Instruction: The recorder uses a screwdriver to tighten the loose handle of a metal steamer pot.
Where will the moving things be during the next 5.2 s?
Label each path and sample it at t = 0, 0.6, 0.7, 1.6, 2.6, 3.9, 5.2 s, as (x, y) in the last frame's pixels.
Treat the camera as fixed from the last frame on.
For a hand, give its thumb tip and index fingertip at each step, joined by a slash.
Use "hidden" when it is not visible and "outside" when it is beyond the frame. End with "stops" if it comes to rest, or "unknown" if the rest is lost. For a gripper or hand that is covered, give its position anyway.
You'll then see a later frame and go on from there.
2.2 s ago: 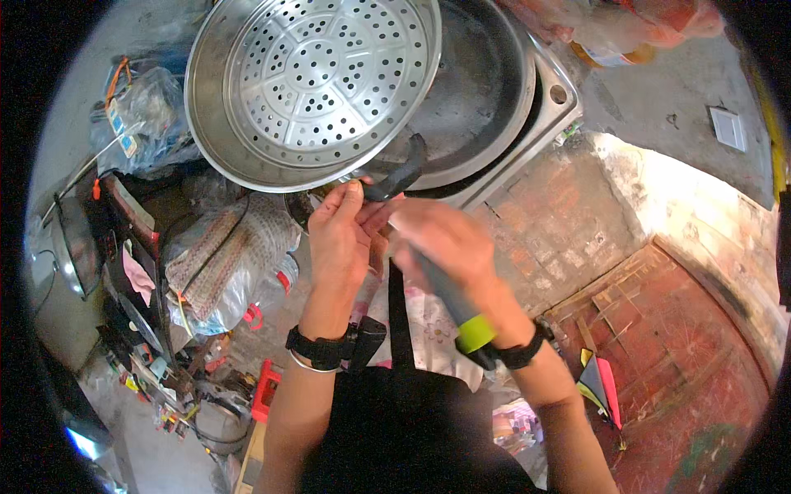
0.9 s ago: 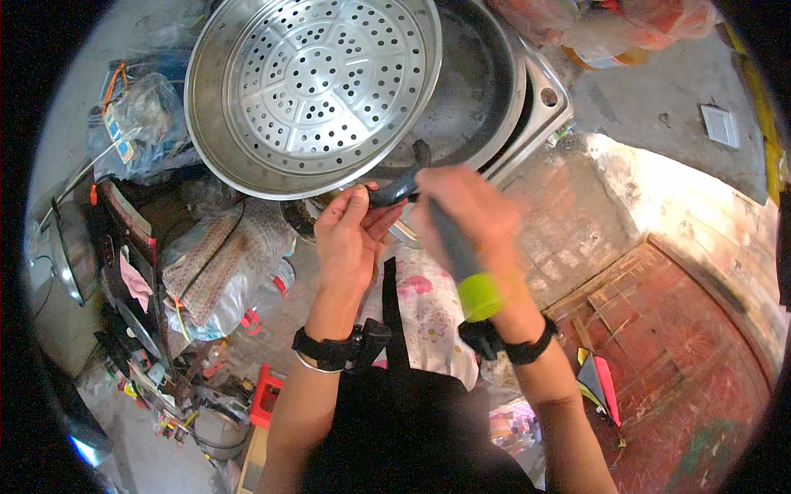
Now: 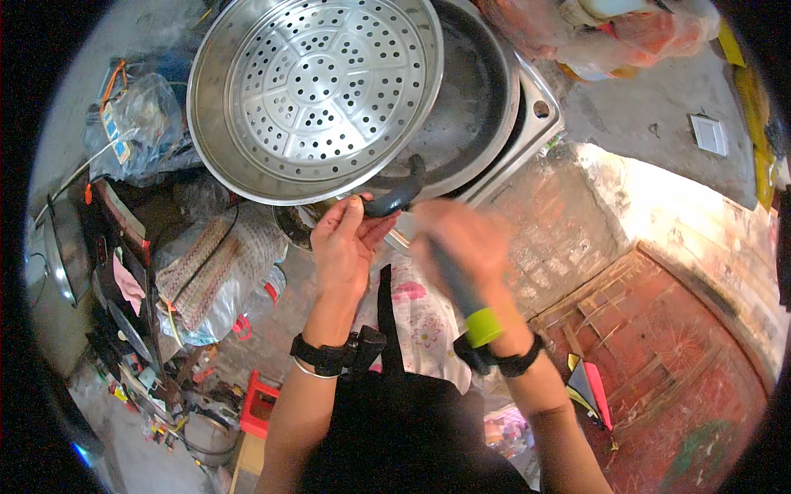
perforated steel steamer pot with black handles: (316, 90) (316, 91) (318, 90) (314, 93) (293, 48) (128, 316) (228, 340)
knife with gray and green handle: (444, 262) (410, 300) (454, 273) (485, 241) (557, 229) (142, 467) (241, 486)
left hand: (355, 197)/(368, 194) (347, 196)/(360, 195) (351, 193)/(364, 194) (346, 197)/(360, 195) (307, 146)/(298, 99) (107, 342)/(122, 329) (178, 358)/(180, 336)
right hand: (420, 239)/(415, 219) (392, 271)/(395, 255) (424, 246)/(430, 224) (458, 222)/(467, 206) (540, 208)/(536, 193) (114, 421)/(77, 405) (162, 438)/(106, 400)

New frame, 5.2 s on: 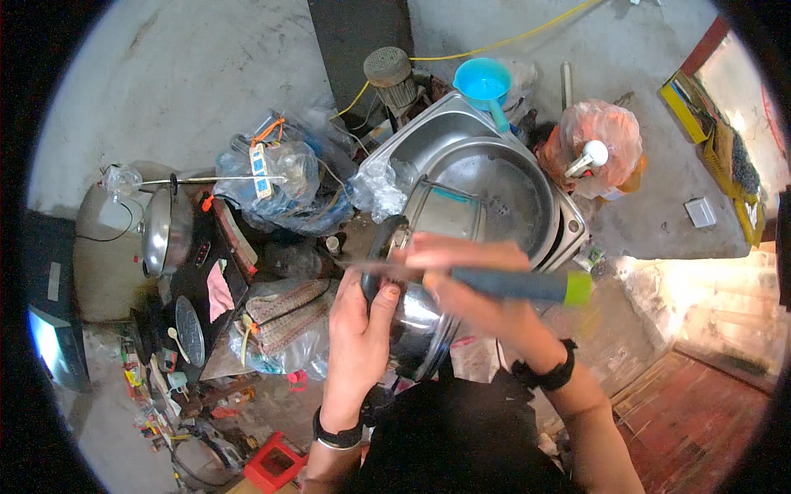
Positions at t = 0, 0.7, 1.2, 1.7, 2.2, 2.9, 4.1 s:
perforated steel steamer pot with black handles: (428, 282) (440, 298) (434, 291) (427, 287) (410, 300) (403, 314) (412, 308)
knife with gray and green handle: (467, 279) (517, 284) (518, 243) (548, 204) (507, 188) (304, 156) (292, 146)
left hand: (395, 284)/(388, 282) (399, 295)/(394, 300) (388, 292)/(385, 299) (378, 305)/(372, 304) (369, 315)/(370, 309) (358, 309)/(372, 305) (358, 301)/(372, 310)
right hand: (433, 269)/(419, 248) (471, 267)/(464, 242) (494, 238)/(485, 217) (529, 229)/(528, 198) (460, 259)/(465, 224) (227, 211)/(279, 228) (238, 170)/(273, 198)

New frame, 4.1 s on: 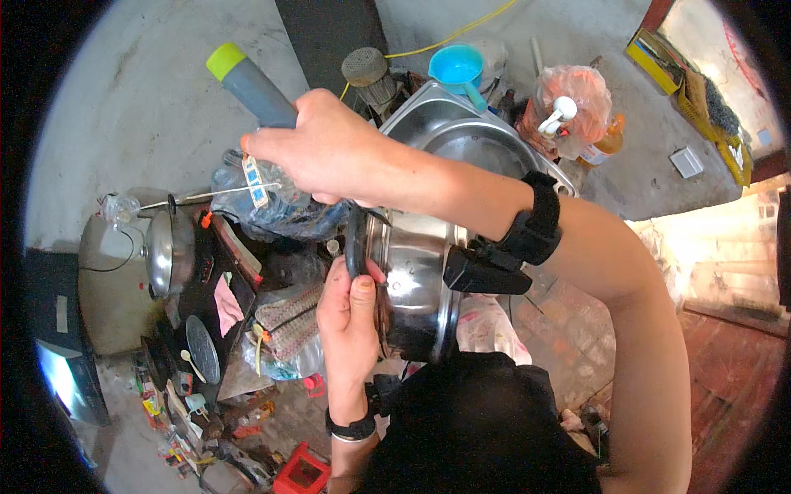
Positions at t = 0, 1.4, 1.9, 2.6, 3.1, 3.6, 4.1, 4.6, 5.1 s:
perforated steel steamer pot with black handles: (415, 266) (421, 259) (425, 263) (424, 257) (423, 253) (423, 255) (415, 246) (422, 243) (422, 252)
knife with gray and green handle: (290, 123) (236, 152) (210, 236) (275, 102) (258, 140) (256, 131) (332, 63) (274, 132) (224, 169)
left hand: (363, 264)/(378, 274) (368, 254)/(383, 263) (375, 254)/(386, 265) (361, 246)/(378, 243) (347, 239)/(368, 245) (347, 235)/(361, 229) (333, 237)/(356, 242) (338, 230)/(360, 236) (353, 233)/(369, 245)
right hand: (244, 148)/(276, 171) (223, 187)/(275, 201) (228, 249)/(255, 233) (253, 128)/(285, 153) (227, 157)/(263, 180) (230, 157)/(259, 165) (247, 104)/(274, 131) (226, 156)/(254, 172) (222, 178)/(249, 180)

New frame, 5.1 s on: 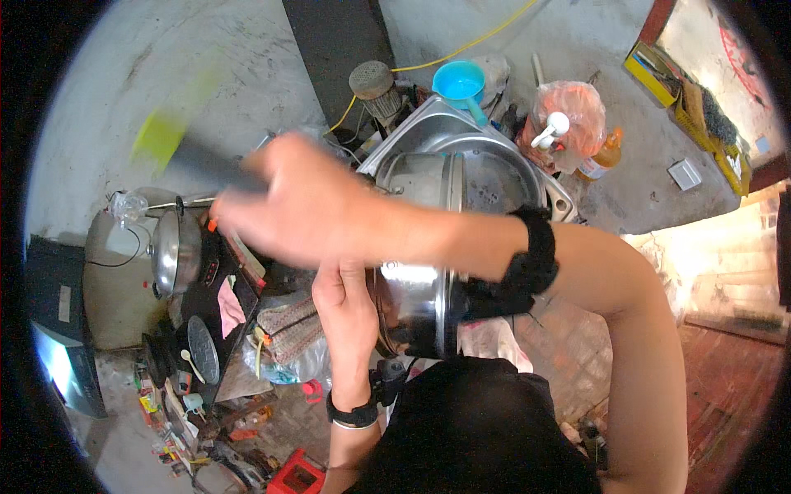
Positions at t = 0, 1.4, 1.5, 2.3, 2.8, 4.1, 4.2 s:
perforated steel steamer pot with black handles: (415, 262) (414, 250) (414, 250) (417, 253) (407, 250) (410, 189) (409, 189)
knife with gray and green handle: (237, 179) (367, 47) (378, 50) (348, 113) (423, 86) (525, 211) (524, 212)
left hand: (352, 242)/(367, 254) (343, 253)/(363, 255) (343, 252)/(364, 255) (359, 266)/(369, 273) (349, 274)/(363, 276) (454, 225)/(450, 203) (455, 225)/(450, 202)
right hand: (236, 188)/(259, 190) (318, 64)/(352, 82) (333, 56)/(368, 73) (301, 89)/(338, 97) (369, 67)/(435, 87) (504, 212)/(503, 216) (508, 210)/(508, 213)

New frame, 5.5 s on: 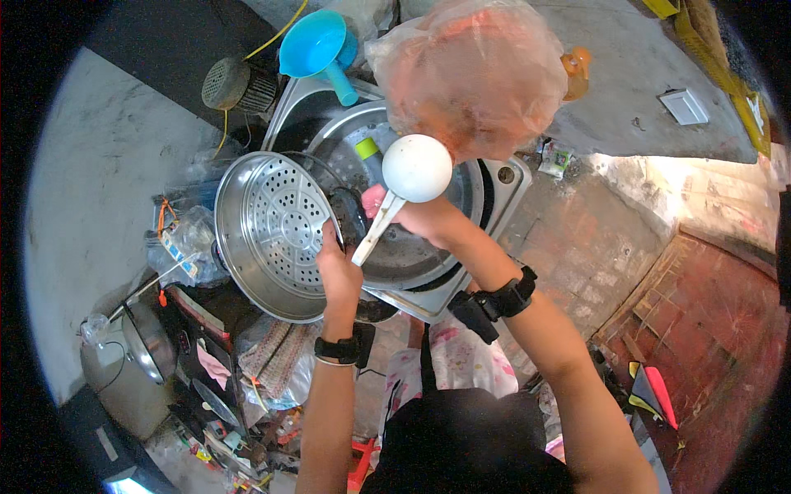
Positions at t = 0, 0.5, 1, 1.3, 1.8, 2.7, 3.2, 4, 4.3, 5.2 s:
knife with gray and green handle: (377, 177) (437, 194) (422, 177) (403, 215) (315, 273) (321, 262) (317, 259) (320, 268) (317, 269) (317, 281)
steel wool scrubber: hidden hidden hidden hidden hidden (336, 201) (437, 187) hidden hidden hidden
left hand: (352, 242)/(337, 214) (363, 243)/(343, 216) (349, 271)/(331, 253) (417, 261)/(409, 238) (323, 282)/(321, 274) (329, 271)/(325, 268) (326, 273)/(324, 269) (321, 274)/(320, 272) (321, 274)/(319, 272) (316, 281)/(313, 278)
right hand: (378, 200)/(369, 197) (424, 197)/(424, 193) (408, 187)/(412, 193) (386, 221)/(392, 223) (394, 211)/(387, 177) (359, 214)/(352, 185) (440, 171)/(438, 159) (386, 175)/(369, 176) (377, 205)/(375, 221) (369, 163)/(355, 172)

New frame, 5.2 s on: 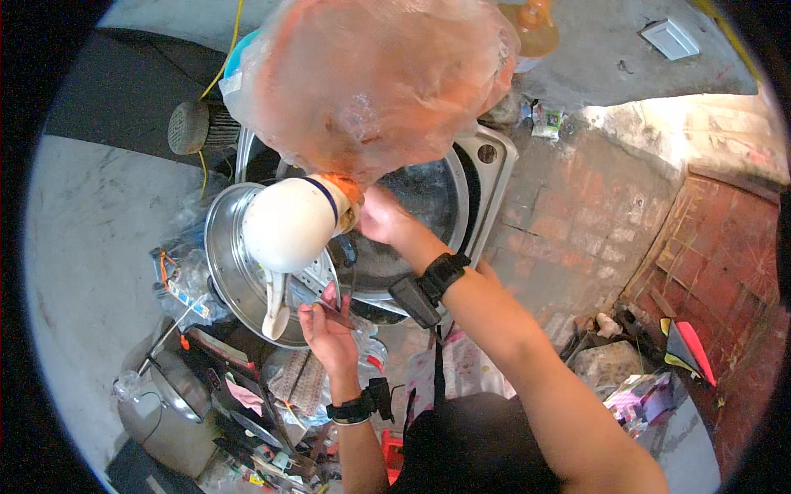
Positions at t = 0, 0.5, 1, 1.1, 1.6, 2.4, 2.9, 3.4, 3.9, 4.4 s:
knife with gray and green handle: (316, 303) (323, 305) (334, 293) (314, 307) (316, 299) (313, 266) (312, 270) (317, 260) (358, 276) (473, 207)
left hand: (315, 302)/(313, 300) (319, 304)/(319, 302) (333, 297)/(332, 291) (313, 313)/(312, 307) (318, 307)/(318, 302) (315, 270)/(315, 269) (312, 271)/(313, 269) (317, 266)/(317, 265) (356, 294)/(354, 288) (413, 241)/(403, 229)
right hand: (343, 170)/(331, 184) (372, 140)/(363, 146) (398, 122)/(395, 118) (391, 136)/(395, 133) (390, 171)/(386, 171) (412, 187)/(412, 182) (401, 209)/(396, 188) (379, 229)/(368, 209) (397, 280)/(397, 233) (470, 202)/(469, 199)

